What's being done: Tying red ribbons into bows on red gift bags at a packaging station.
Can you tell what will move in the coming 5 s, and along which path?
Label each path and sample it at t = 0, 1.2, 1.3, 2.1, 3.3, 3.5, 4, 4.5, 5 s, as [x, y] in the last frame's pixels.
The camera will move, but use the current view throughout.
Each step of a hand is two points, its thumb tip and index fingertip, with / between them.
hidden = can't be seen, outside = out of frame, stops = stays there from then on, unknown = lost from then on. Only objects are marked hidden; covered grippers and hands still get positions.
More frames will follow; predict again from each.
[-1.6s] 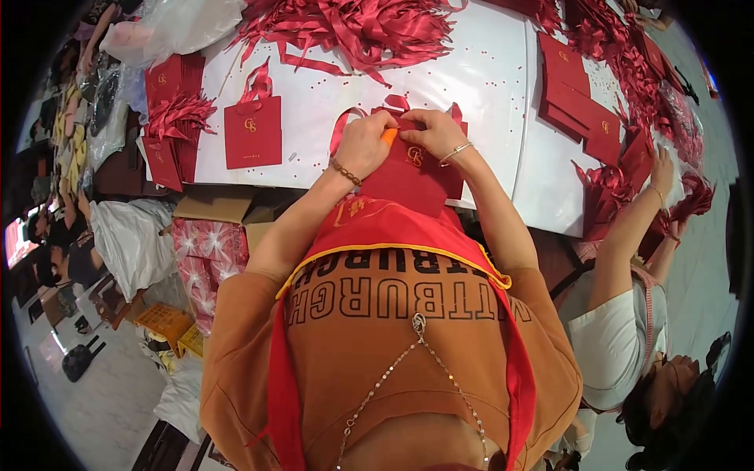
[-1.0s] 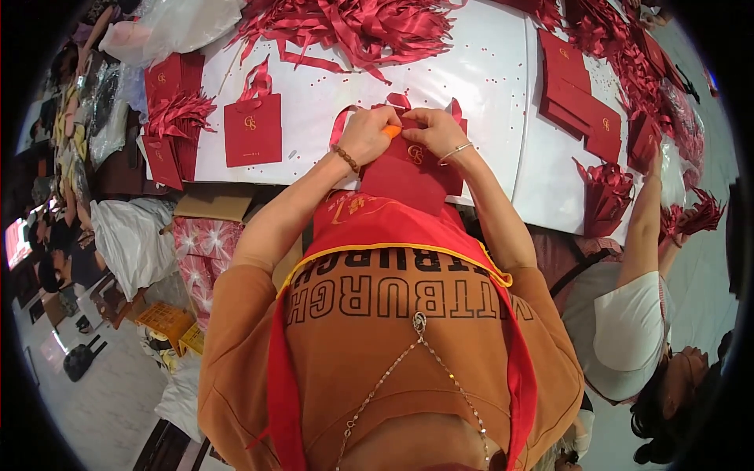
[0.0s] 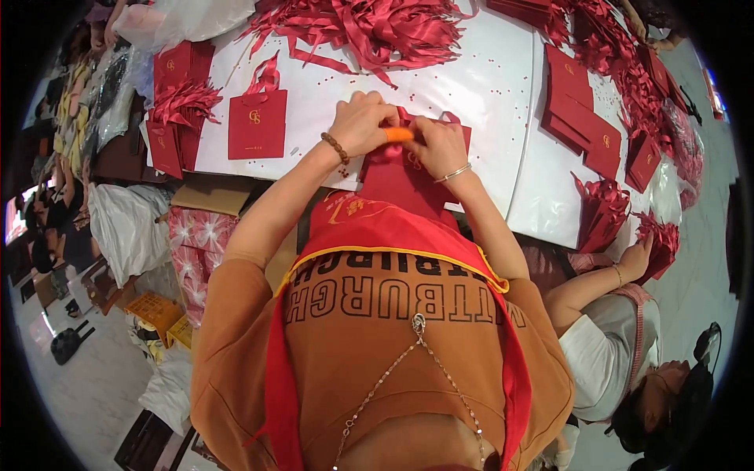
red satin ribbon: [401, 117] [386, 128] [383, 130] [353, 109] [386, 106] [357, 123] [361, 129] [358, 130] [352, 125]
left hand: [398, 133]/[390, 125] [376, 146]/[373, 102] [369, 149]/[368, 104] [319, 81]/[327, 64] [400, 127]/[403, 121] [408, 136]/[409, 132] [417, 143]/[418, 139] [417, 146]/[417, 135] [415, 140]/[409, 134]
right hand: [406, 143]/[413, 132] [405, 139]/[407, 122] [405, 140]/[407, 123] [391, 138]/[396, 122] [427, 150]/[434, 133] [434, 155]/[442, 137] [429, 153]/[436, 138] [426, 150]/[431, 137] [425, 155]/[426, 142]

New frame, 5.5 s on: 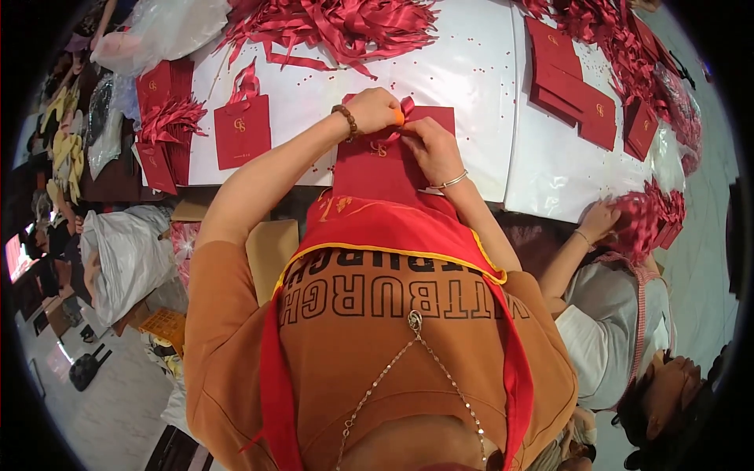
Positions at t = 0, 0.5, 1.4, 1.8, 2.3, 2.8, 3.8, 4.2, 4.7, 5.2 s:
red gift bag with gold logo: [377, 162] [372, 159] [365, 155] [370, 149] [314, 137] [170, 134] [236, 139] stops
red satin ribbon: [384, 140] [366, 135] [369, 137] [377, 113] [322, 97] [173, 101] [232, 105] stops
red satin ribbon: [295, 60] [295, 60] [295, 60] [295, 60] [295, 60] [295, 60] [280, 59] [305, 113] [309, 116] [310, 117]
left hand: [399, 114]/[394, 117] [374, 94]/[370, 94] [379, 62]/[371, 71] [319, 62]/[324, 63] [296, 120]/[275, 101] [164, 131]/[150, 126] [332, 86]/[332, 80] [358, 160]/[358, 157] [371, 125]/[375, 117] [372, 121]/[376, 114]
right hand: [405, 140]/[405, 128] [405, 139]/[403, 129] [396, 143]/[396, 118] [401, 140]/[406, 120] [385, 113]/[392, 95] [397, 127]/[396, 117] [413, 128]/[415, 118] [401, 133]/[409, 105] [396, 127]/[403, 113] [388, 125]/[392, 110]

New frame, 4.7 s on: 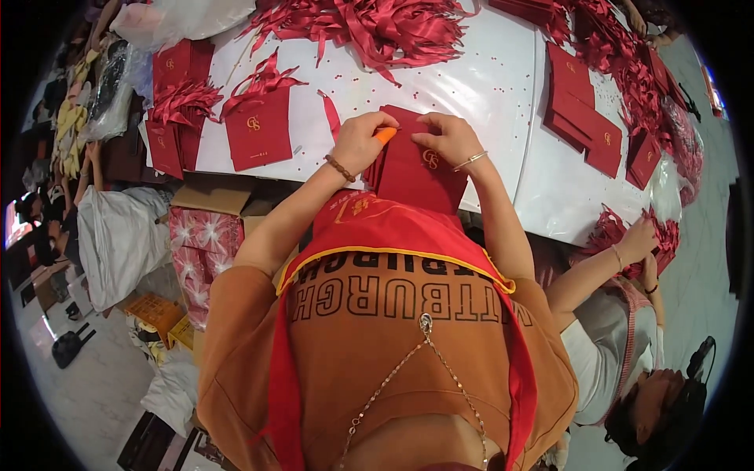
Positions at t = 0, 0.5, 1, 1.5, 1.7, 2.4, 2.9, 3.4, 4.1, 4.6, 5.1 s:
red satin ribbon: [332, 115] [335, 118] [334, 119] [336, 116] [333, 112] [339, 116] [340, 119] [342, 123] [368, 136] [360, 128] [363, 130]
left hand: [390, 132]/[395, 125] [393, 128]/[397, 121] [397, 127]/[398, 122] [397, 130]/[401, 124] [393, 121]/[395, 115] [402, 128]/[401, 124] [403, 131]/[404, 129] [411, 135]/[416, 124] [404, 127]/[401, 134] [340, 76]/[327, 83] [324, 96]/[317, 93]

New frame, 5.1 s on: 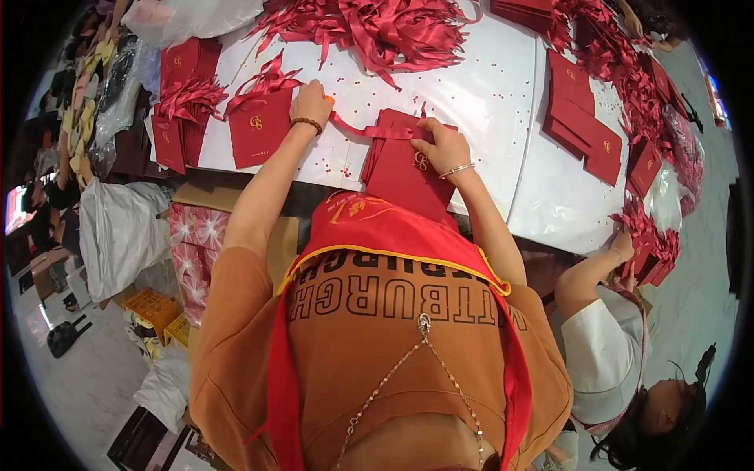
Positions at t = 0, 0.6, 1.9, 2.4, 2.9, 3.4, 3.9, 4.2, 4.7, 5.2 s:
red gift bag with gold logo: [412, 172] [399, 163] [398, 159] [393, 160] [402, 165] [406, 168] stops
red satin ribbon: [363, 131] [393, 119] [354, 142] [358, 147] [352, 140] [357, 140] stops
left hand: [327, 97]/[321, 94] [392, 119]/[392, 117] [365, 124]/[367, 118] [392, 114]/[390, 106] [413, 133]/[414, 127] [418, 133]/[418, 131] [418, 135]/[417, 123] [418, 135]/[418, 128] [418, 137]/[419, 130] [414, 129]/[414, 117]
right hand: [414, 139]/[423, 125] [398, 142]/[404, 122] [427, 144]/[434, 133] [422, 140]/[429, 132] [420, 139]/[429, 127] [426, 143]/[432, 132] [427, 143]/[429, 131] [430, 143]/[429, 134] [428, 147]/[431, 136] [425, 147]/[428, 134]

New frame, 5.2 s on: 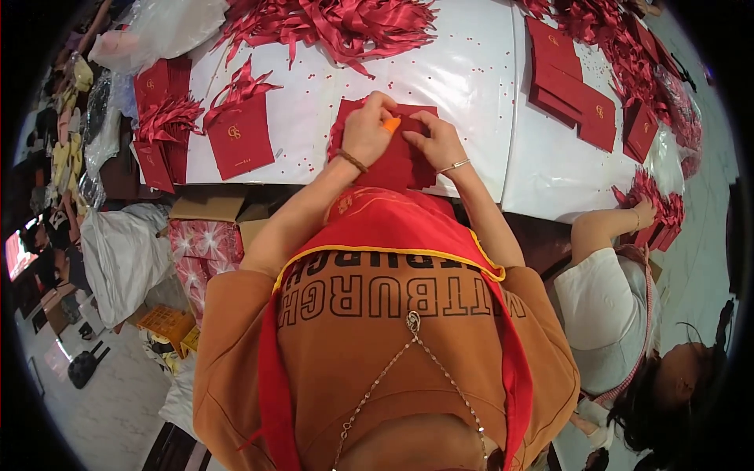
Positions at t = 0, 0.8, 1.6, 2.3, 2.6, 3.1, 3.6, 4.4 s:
red gift bag with gold logo: [392, 159] [389, 157] [387, 156] [389, 156] [374, 151] [370, 157] stops
red satin ribbon: [336, 134] [332, 134] [335, 133] [335, 127] [367, 153] [361, 155] [364, 156] [368, 156]
left hand: [392, 117]/[390, 105] [392, 122]/[392, 110] [393, 123]/[389, 111] [396, 121]/[389, 109] [392, 110]/[385, 113] [388, 123]/[385, 124] [369, 82]/[368, 89] [398, 96]/[391, 91]

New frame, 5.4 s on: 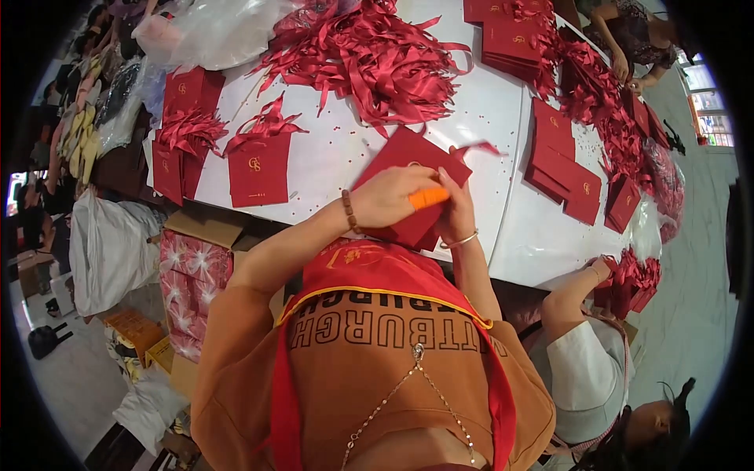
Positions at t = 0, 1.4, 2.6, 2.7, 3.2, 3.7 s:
red gift bag with gold logo: [412, 179] [398, 212] [400, 220] [400, 221] stops
red satin ribbon: [474, 150] [445, 176] [414, 159] stops
red satin ribbon: hidden [335, 121] [352, 143] stops
left hand: [432, 199]/[437, 183] [396, 156]/[399, 150] [394, 182]/[396, 177] [395, 183]/[397, 177] [396, 189]/[395, 185] [393, 189]/[392, 184]
right hand: [444, 175]/[447, 151] [401, 185]/[401, 172] [405, 190]/[406, 179] [404, 189]/[405, 178] [401, 192]/[399, 180] [401, 196]/[399, 184]

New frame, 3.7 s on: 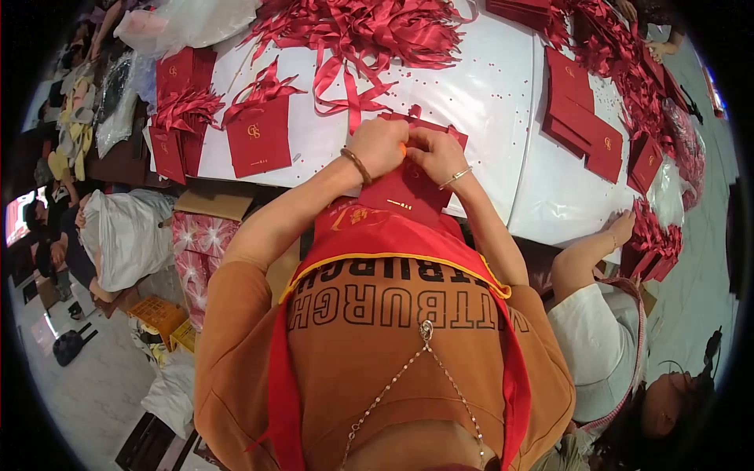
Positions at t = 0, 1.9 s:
red satin ribbon: [353, 104] [382, 139]
left hand: [399, 143]/[399, 138] [389, 75]/[384, 78]

